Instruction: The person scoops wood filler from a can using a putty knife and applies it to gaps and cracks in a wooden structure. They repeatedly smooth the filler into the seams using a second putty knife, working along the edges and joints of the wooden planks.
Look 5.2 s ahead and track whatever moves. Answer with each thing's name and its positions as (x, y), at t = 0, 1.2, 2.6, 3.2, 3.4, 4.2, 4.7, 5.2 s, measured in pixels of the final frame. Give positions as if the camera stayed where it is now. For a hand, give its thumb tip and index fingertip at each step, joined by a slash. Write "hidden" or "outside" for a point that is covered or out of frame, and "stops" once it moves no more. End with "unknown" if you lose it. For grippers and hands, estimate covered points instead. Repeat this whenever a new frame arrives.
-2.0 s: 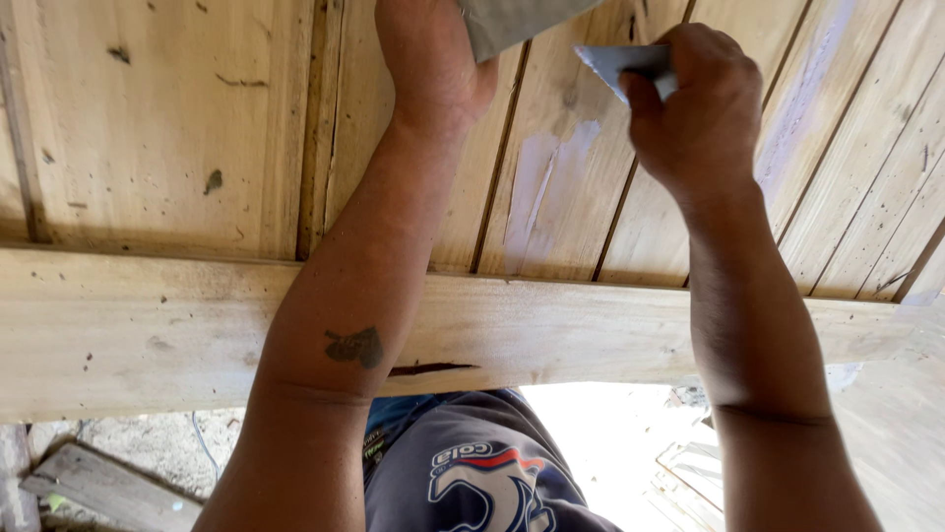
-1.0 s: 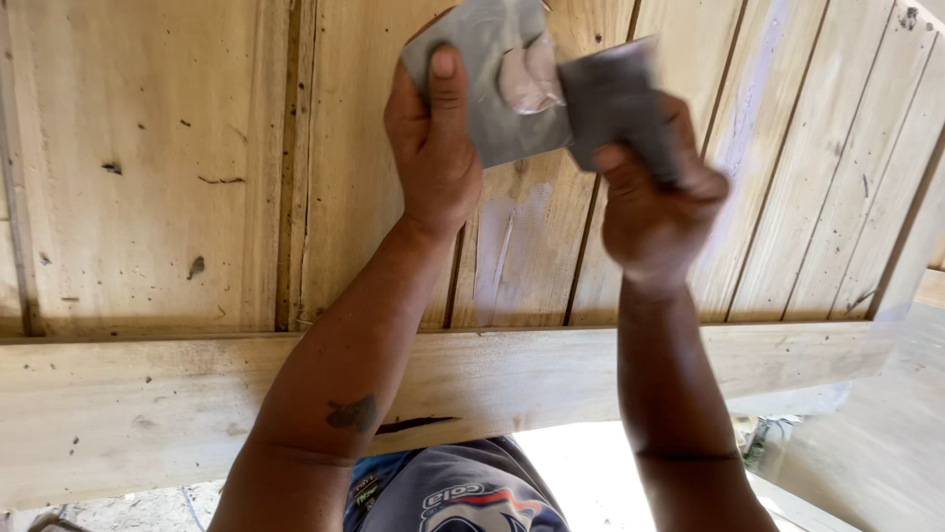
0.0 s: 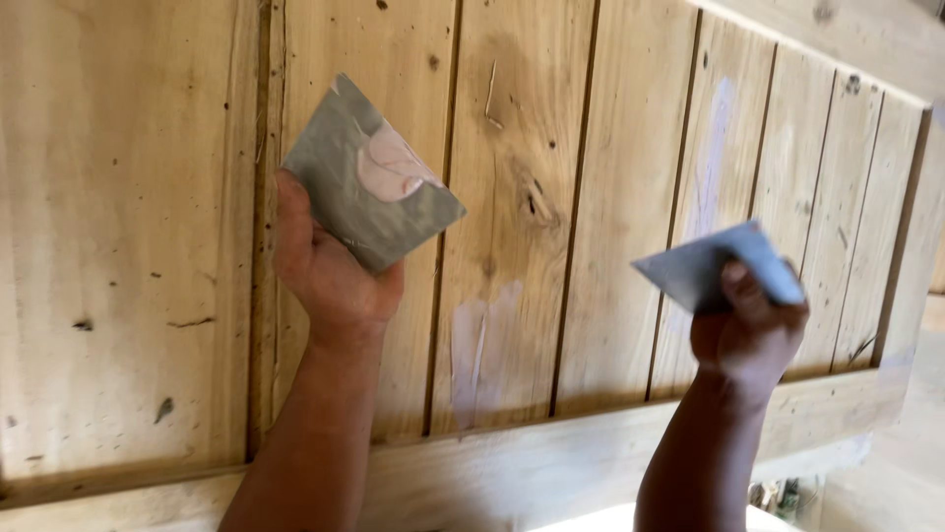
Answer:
light gray metal scraper with pink filler: (369, 174) (382, 175) (399, 186) (389, 173) (395, 171) (468, 197) (419, 178) (400, 178)
dark gray metal scraper: (718, 269) (567, 159) (563, 197) (555, 244) (562, 273) (592, 253) (549, 209) (514, 206)
left hand: (276, 180)/(327, 138) (296, 179)/(348, 139) (315, 178)/(366, 140) (308, 167)/(357, 129) (310, 167)/(359, 131) (413, 173)/(477, 164) (336, 181)/(399, 144) (302, 173)/(347, 131)
right hand: (742, 265)/(745, 256) (532, 179)/(549, 169) (528, 211)/(536, 210) (524, 263)/(529, 254) (527, 276)/(529, 275) (601, 229)/(587, 225) (563, 185)/(555, 201) (547, 202)/(530, 209)

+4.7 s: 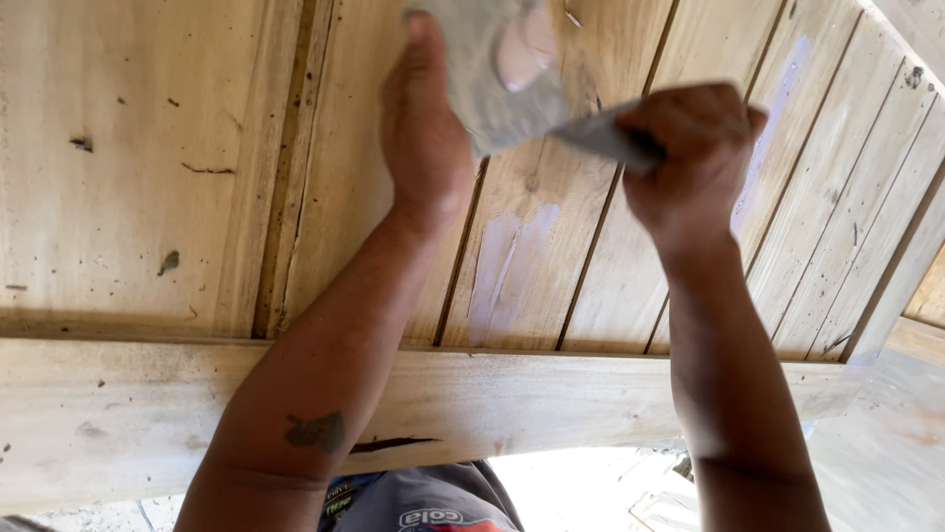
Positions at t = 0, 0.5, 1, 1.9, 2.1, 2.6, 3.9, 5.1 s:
light gray metal scraper with pink filler: (495, 62) (463, 66) (468, 65) (451, 67) (437, 44) (469, 26) (573, 143) (481, 53)
dark gray metal scraper: (613, 136) (567, 132) (611, 134) (592, 109) (600, 177) (612, 167) (627, 172) (622, 117)
left hand: (407, 40)/(475, 18) (359, 31)/outside (355, 27)/outside (351, 32)/outside (341, 24)/outside (389, 12)/outside (523, 89)/(576, 76) (402, 34)/(459, 4)
right hand: (635, 111)/(622, 127) (603, 133)/(585, 137) (613, 124)/(619, 136) (624, 112)/(614, 108) (605, 170)/(609, 170) (621, 166)/(622, 161) (685, 90)/(614, 80) (627, 128)/(619, 118)

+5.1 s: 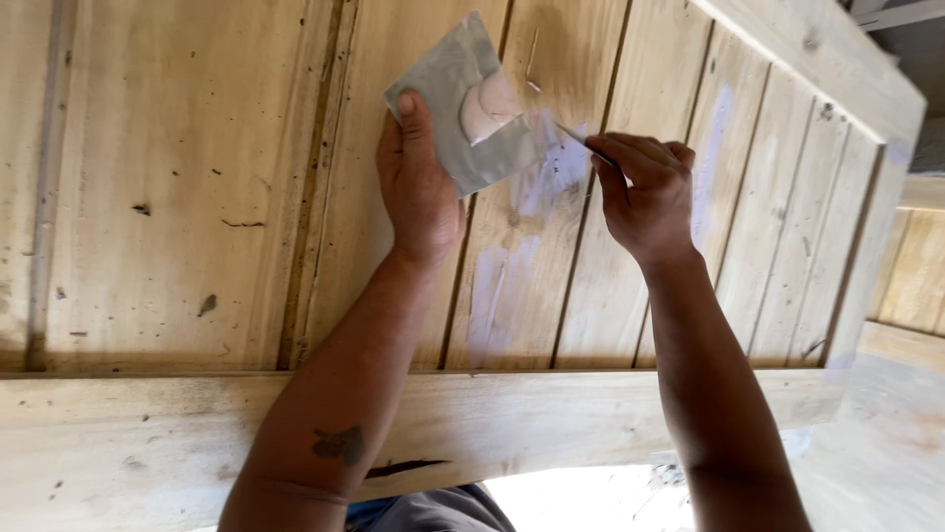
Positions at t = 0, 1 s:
light gray metal scraper with pink filler: (465, 106) (430, 98)
dark gray metal scraper: (588, 146) (547, 155)
left hand: (401, 98)/(444, 70) (354, 87)/(409, 58)
right hand: (593, 155)/(585, 147) (558, 133)/(555, 140)

